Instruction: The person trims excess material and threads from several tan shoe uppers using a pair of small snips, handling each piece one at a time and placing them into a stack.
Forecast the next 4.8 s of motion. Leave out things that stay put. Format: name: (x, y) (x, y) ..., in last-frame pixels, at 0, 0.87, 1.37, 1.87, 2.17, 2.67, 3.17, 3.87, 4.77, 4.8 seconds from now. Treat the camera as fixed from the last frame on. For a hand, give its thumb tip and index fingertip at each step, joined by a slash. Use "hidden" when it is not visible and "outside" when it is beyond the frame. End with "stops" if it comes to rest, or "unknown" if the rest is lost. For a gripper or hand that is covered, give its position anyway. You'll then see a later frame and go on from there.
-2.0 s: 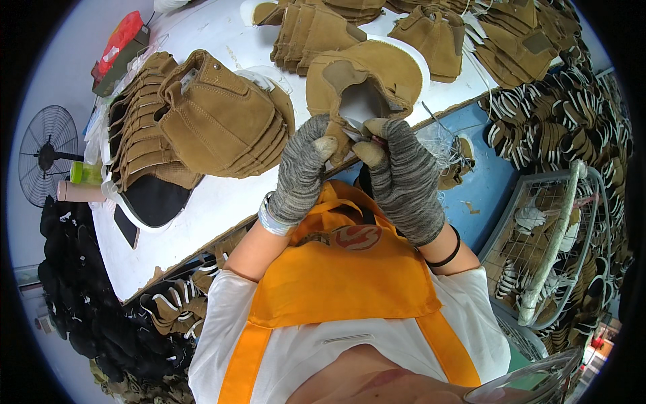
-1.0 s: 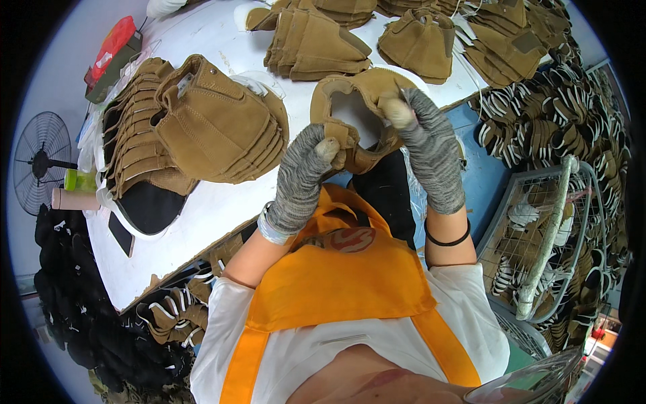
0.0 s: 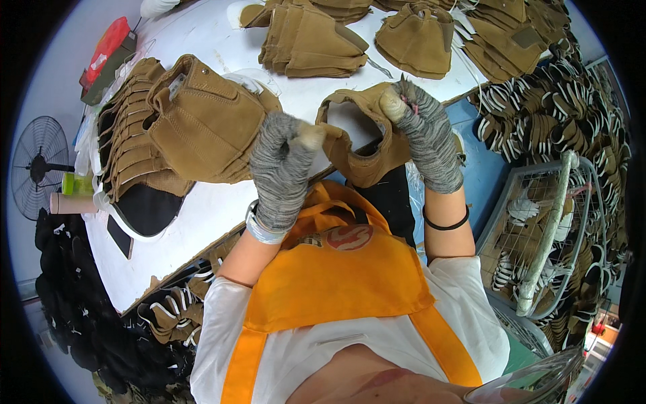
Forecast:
tan shoe upper with white toe: (365, 133) (371, 143) (390, 122) (425, 93) (398, 56) (337, 45) (392, 79) (283, 75) (204, 77) (207, 81)
small thread snips: (406, 95) (445, 79) (490, 67) (520, 116) (519, 151) (473, 142) (478, 107) (379, 58) hidden hidden
left hand: (318, 139)/(312, 131) (316, 106)/(320, 97) (294, 120)/(364, 124) (360, 59)/(410, 66) (328, 37)/(386, 24) (275, 51)/(305, 25) (334, 83)/(347, 60) (226, 192)/(221, 120) (151, 152)/(149, 129) (152, 152)/(152, 129)
right hand: (389, 99)/(378, 95) (425, 85)/(408, 80) (467, 72)/(447, 56) (509, 104)/(494, 90) (506, 140)/(482, 133) (457, 139)/(447, 121) (467, 99)/(454, 84) (353, 60)/(341, 50) (222, 40)/(237, 52) (226, 40)/(240, 54)

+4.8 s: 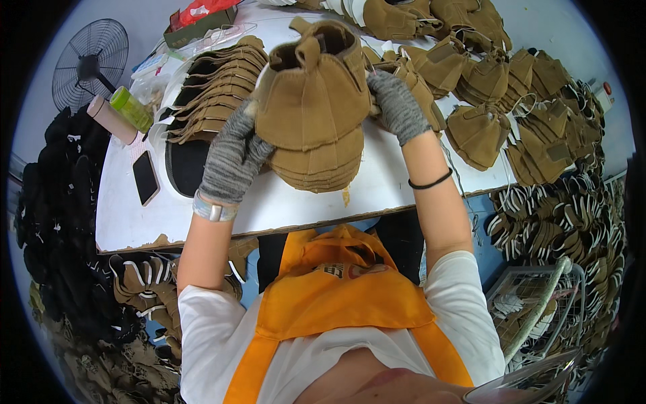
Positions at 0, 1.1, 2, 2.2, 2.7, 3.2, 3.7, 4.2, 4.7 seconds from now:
tan shoe upper with white toe: (311, 91) (329, 118) (320, 112) (318, 110) (313, 114) stops
tan shoe upper with white toe: (416, 86) (416, 86) (381, 79) (388, 66) (432, 89) (444, 96) (480, 79) (484, 126) (472, 132)
small thread snips: hidden (374, 91) (427, 97) (433, 63) (486, 97) (503, 118) (519, 140) (534, 165) (528, 186)
left hand: (257, 121)/(262, 101) (338, 114)/(315, 83) (331, 130)/(290, 88) (329, 130)/(292, 88) (391, 181)/(377, 135) (410, 127)/(415, 124) (390, 110)/(395, 99) (414, 173)/(409, 158) (412, 85)/(446, 94)
right hand: (359, 71)/(360, 87) (349, 78)/(353, 71) (413, 83)/(414, 79) (411, 54)/(412, 46) (471, 85)/(474, 79) (484, 93)/(483, 84) (525, 98)/(528, 92) (530, 142)/(534, 138) (523, 169)/(524, 159)

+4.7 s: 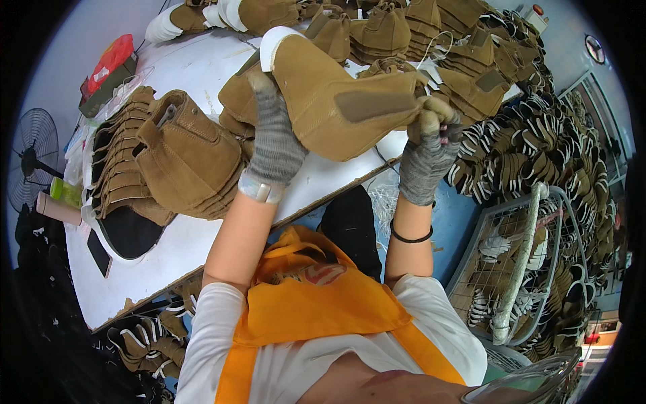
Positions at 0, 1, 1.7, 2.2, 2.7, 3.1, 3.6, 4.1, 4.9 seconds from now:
tan shoe upper with white toe: (338, 101) (312, 117) (314, 126) (328, 136) (313, 115) (313, 110) (310, 130) (325, 141) (320, 154)
small thread snips: (444, 133) (431, 166) (430, 179) (437, 165) hidden hidden hidden hidden hidden
left hand: (248, 84)/(311, 70) (306, 178)/(314, 143) (310, 182)/(314, 145) (305, 169)/(326, 143) (286, 159)/(301, 123) (252, 125)/(280, 109) (251, 135)/(292, 118) (260, 129)/(298, 119) (256, 136)/(284, 117)
right hand: (428, 116)/(430, 104) (416, 157)/(413, 140) (403, 166)/(403, 157) (408, 144)/(408, 155) (396, 178)/(383, 172) (366, 198)/(367, 176) (387, 201)/(380, 182) (391, 174)/(376, 154) (394, 173)/(385, 151)

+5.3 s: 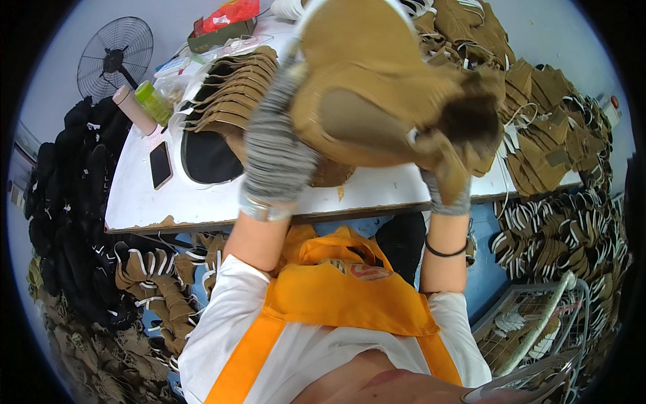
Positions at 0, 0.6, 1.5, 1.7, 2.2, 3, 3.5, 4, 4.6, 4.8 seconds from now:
tan shoe upper with white toe: (378, 91) (316, 101) (313, 113) (311, 117) (309, 107) stops
tan shoe upper with white toe: (392, 96) (392, 96) (392, 96) (392, 96) (392, 96) (448, 96) (485, 121) (461, 116) (454, 122) (450, 126)
small thread snips: hidden hidden hidden hidden hidden hidden (496, 175) (532, 199) (489, 191) (480, 196)
left hand: (294, 82)/(307, 55) (263, 106)/(270, 91) (301, 75)/(313, 70) (289, 75)/(306, 69) (263, 78)/(274, 69) (380, 124)/(395, 110) (437, 106)/(459, 117) (394, 95)/(430, 99) (371, 107)/(406, 104) (372, 115)/(399, 106)
right hand: (443, 114)/(431, 107) (367, 104)/(361, 112) (335, 69)/(335, 65) (337, 72)/(334, 68) (417, 106)/(429, 92) (471, 118)/(481, 109) (485, 148)/(492, 137) (546, 190)/(541, 182) (469, 168)/(480, 164) (461, 173)/(469, 166)

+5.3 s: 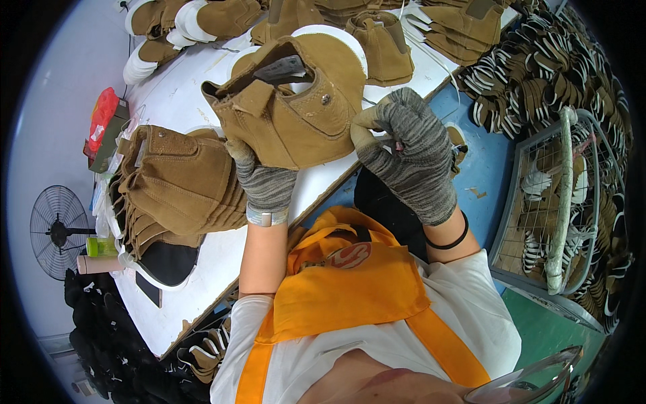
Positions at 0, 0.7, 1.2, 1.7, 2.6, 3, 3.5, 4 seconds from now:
tan shoe upper with white toe: (298, 103) (295, 106) (268, 112) (263, 113) (248, 112) (234, 115) (245, 114) (247, 117)
small thread snips: (394, 144) (394, 136) (376, 106) (364, 116) (323, 128) (289, 127) (325, 118) (329, 157)
left hand: (225, 148)/(253, 101) (221, 147)/(250, 104) (270, 169)/(291, 121) (262, 149)/(286, 114) (230, 146)/(271, 109) (228, 148)/(272, 109) (235, 147)/(272, 111) (245, 152)/(268, 117)
right hand: (360, 135)/(367, 118) (355, 138)/(361, 122) (337, 122)/(342, 111) (330, 143)/(332, 129) (304, 151)/(311, 112) (291, 148)/(290, 112) (313, 129)/(322, 100) (325, 156)/(307, 124)

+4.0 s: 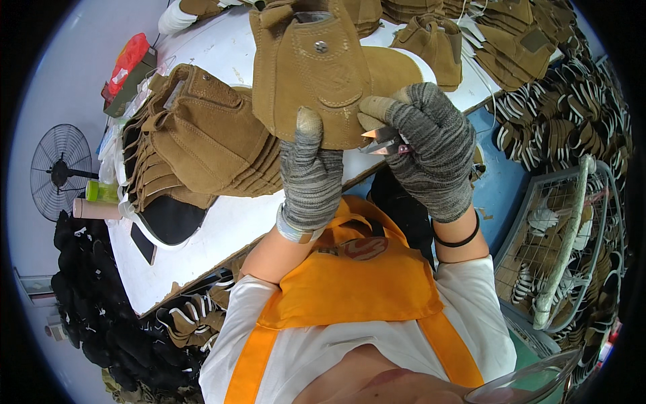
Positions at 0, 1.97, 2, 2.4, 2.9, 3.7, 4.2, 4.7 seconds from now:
tan shoe upper with white toe: (323, 79) (364, 79) (364, 79) (415, 113) (397, 116) (372, 103) (368, 110) (198, 65)
small thread snips: (386, 142) (446, 117) (449, 116) hidden hidden (483, 104) hidden hidden
left hand: (302, 115)/(327, 88) (299, 123)/(332, 86) (295, 127)/(331, 91) (353, 149)/(362, 106) (339, 143)/(358, 117) (328, 131)/(345, 104) (317, 146)/(342, 109) (154, 158)/(116, 139)
right hand: (378, 141)/(375, 104) (430, 115)/(413, 104) (433, 111)/(417, 101) (463, 105)/(451, 89) (456, 102)/(447, 83) (469, 85)/(471, 78) (431, 95)/(409, 83) (269, 42)/(264, 35)

